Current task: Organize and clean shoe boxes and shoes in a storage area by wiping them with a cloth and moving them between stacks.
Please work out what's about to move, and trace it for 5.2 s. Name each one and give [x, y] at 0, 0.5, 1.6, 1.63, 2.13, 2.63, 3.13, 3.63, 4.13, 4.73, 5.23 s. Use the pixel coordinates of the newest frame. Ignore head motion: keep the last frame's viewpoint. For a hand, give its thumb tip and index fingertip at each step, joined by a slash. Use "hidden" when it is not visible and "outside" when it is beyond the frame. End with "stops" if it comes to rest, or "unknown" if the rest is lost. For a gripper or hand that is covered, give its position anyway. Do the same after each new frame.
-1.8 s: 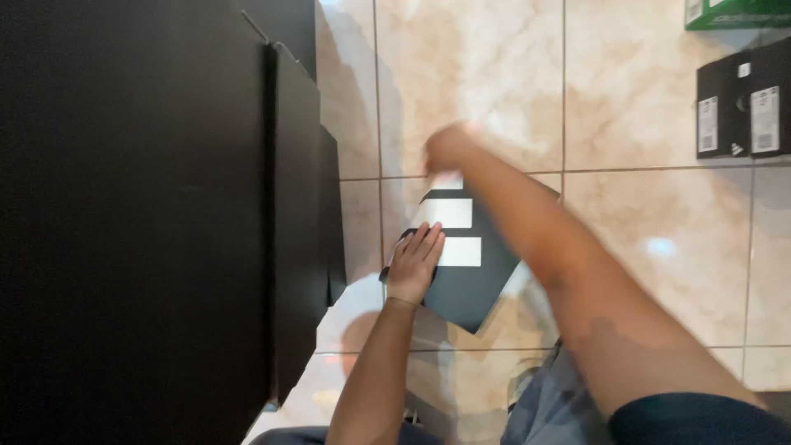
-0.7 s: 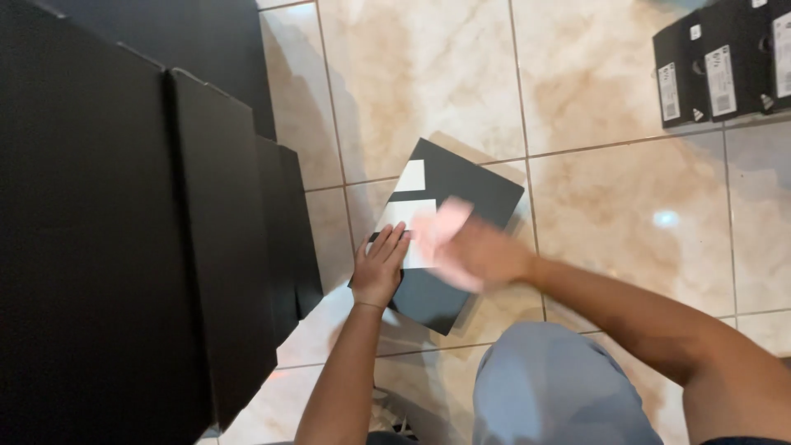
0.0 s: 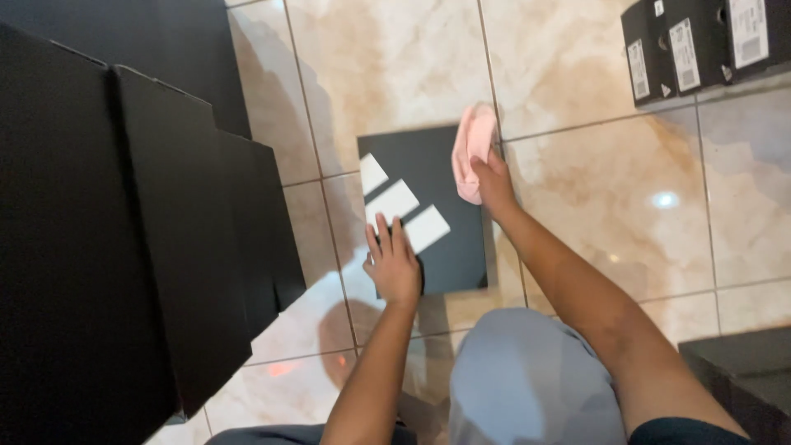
black Adidas shoe box: [423, 210] [435, 184] [451, 190] [455, 190] [522, 197] [510, 155] [501, 152] [508, 157] [542, 198] [509, 208] [507, 220]
pink cloth: [473, 151] [523, 227] [549, 205] [554, 198] [648, 181] [458, 134] [416, 145] [420, 165] [703, 311] [537, 290] [552, 301]
left hand: [407, 242]/[398, 218] [467, 256]/[444, 220] [407, 231]/[372, 220] [411, 238]/[382, 228] [436, 250]/[419, 252] [414, 146]/[423, 109] [375, 126]/[390, 96] [382, 139]/[398, 107] [496, 239]/[500, 209] [471, 230]/[442, 202] [465, 237]/[449, 207]
right hand: [473, 163]/[477, 141] [518, 227]/[520, 212] [505, 246]/[531, 182] [530, 226]/[543, 184] [670, 165]/[651, 149] [446, 161]/[457, 142] [415, 164]/[423, 135] [434, 166]/[431, 160] [633, 304]/[651, 280] [550, 226]/[549, 226] [561, 245]/[544, 251]

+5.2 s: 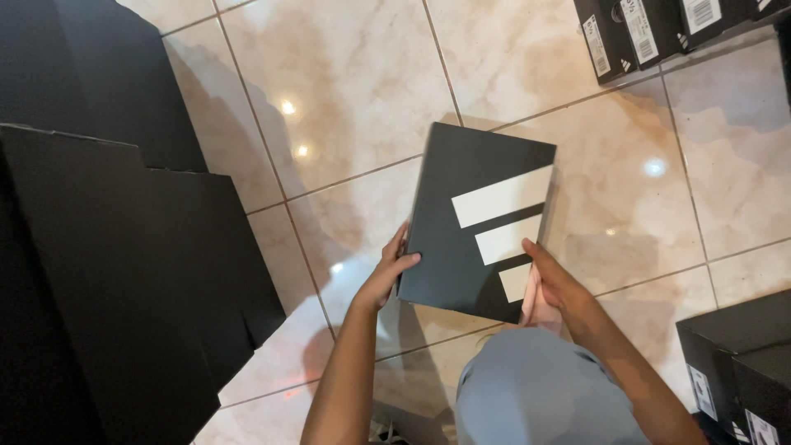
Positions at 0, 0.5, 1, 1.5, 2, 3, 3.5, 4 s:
black Adidas shoe box: [477, 222] [480, 211] outside hidden outside hidden hidden hidden
pink cloth: [534, 300] [561, 321] outside hidden outside hidden outside outside
left hand: [427, 252]/[412, 220] [405, 285]/[381, 228] outside/[576, 341] outside outside unknown
right hand: [535, 242]/[521, 248] [562, 276]/[543, 240] outside unknown

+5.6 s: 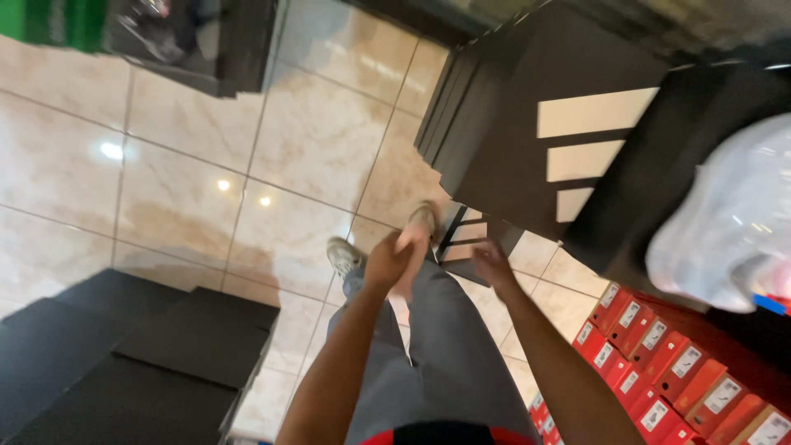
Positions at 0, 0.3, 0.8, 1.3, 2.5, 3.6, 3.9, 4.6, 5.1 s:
black Adidas shoe box: [476, 241] [476, 241] [476, 241] [476, 241] [436, 347] outside [578, 429] [465, 282] [503, 232]
pink cloth: [412, 253] [370, 336] [431, 381] [487, 324] [426, 429] outside outside [606, 295] [497, 335]
left hand: [409, 240]/[404, 236] [370, 326]/[364, 308] [418, 368]/[421, 347] [426, 279]/[414, 265] [402, 370]/[383, 353] outside outside/[474, 424] [372, 314]/[327, 251] [409, 294]/[376, 269]
right hand: [473, 250]/[471, 263] [491, 340]/[495, 322] [432, 395]/[439, 369] [503, 306]/[490, 316] [436, 411]/[453, 365] outside/[517, 433] outside/[597, 377] [658, 243]/[634, 261] [608, 306]/[520, 294]

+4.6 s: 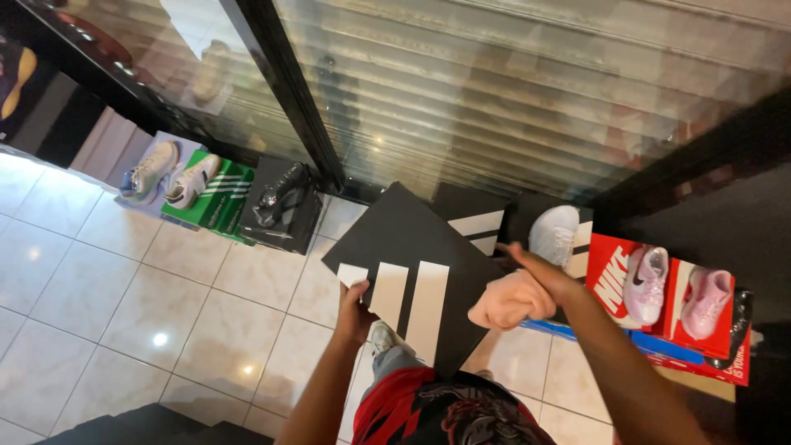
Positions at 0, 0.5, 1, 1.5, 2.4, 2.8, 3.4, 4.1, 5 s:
black Adidas shoe box: [414, 278] [415, 240] [453, 227] [437, 251] [442, 239] [445, 239] [454, 242] [448, 226] [448, 226]
pink cloth: [510, 302] [440, 315] [475, 299] [488, 297] [515, 317] [512, 317] [506, 318] [483, 245] [438, 228]
left hand: [365, 281]/[346, 270] [380, 266]/[369, 271] [354, 273]/[372, 271] [377, 261]/[385, 265] [426, 274]/[420, 281] [442, 273]/[426, 279] [454, 267]/[435, 272] [397, 305]/[390, 294] [427, 293]/[440, 276]
right hand: [516, 259]/[521, 281] [488, 282]/[451, 294] [533, 270]/[501, 267] [508, 252]/[508, 250] [498, 294]/[486, 285] [497, 292]/[484, 284] [491, 292]/[481, 284] [469, 222]/[479, 216] [447, 242]/[434, 227]

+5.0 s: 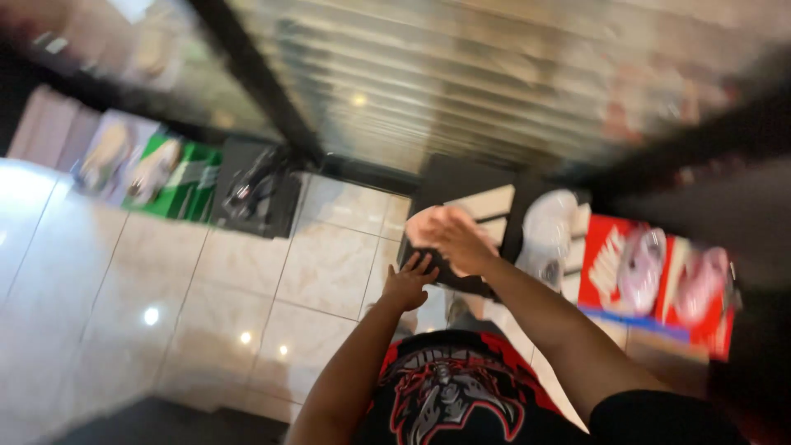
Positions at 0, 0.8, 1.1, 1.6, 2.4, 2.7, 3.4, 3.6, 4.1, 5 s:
pink cloth: [433, 226] [406, 303] outside outside outside outside outside outside outside outside
left hand: [424, 295]/[436, 275] [400, 443]/[394, 430] outside outside outside outside outside outside outside outside
right hand: [443, 241]/[429, 225] [404, 298]/[387, 278] outside outside outside outside outside outside outside outside

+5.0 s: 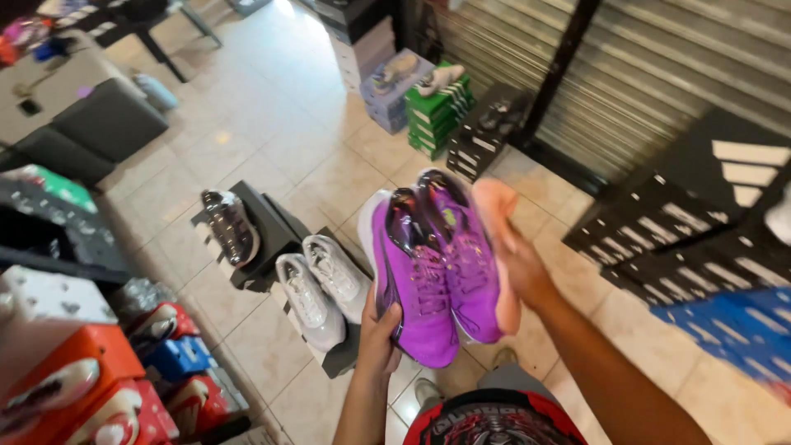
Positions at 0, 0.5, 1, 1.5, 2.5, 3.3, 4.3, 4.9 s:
pink cloth: [498, 241] [675, 220] outside [748, 250] [777, 163] [564, 271] [362, 253] [372, 272]
pair of purple sneakers: [433, 266] [619, 266] outside [718, 179] [734, 145] hidden hidden hidden
left hand: [399, 311]/[392, 275] [563, 263]/[551, 222] [781, 224]/[765, 179] [716, 175]/[676, 134] [713, 129]/[694, 135] [557, 270]/[536, 263] [316, 292]/[301, 298] [317, 312]/[291, 312]
right hand: [497, 254]/[489, 228] [635, 290]/[625, 279] outside [772, 199]/[737, 204] [774, 168]/[781, 160] [567, 268]/[542, 256] [348, 248]/[344, 235] [367, 260]/[365, 251]

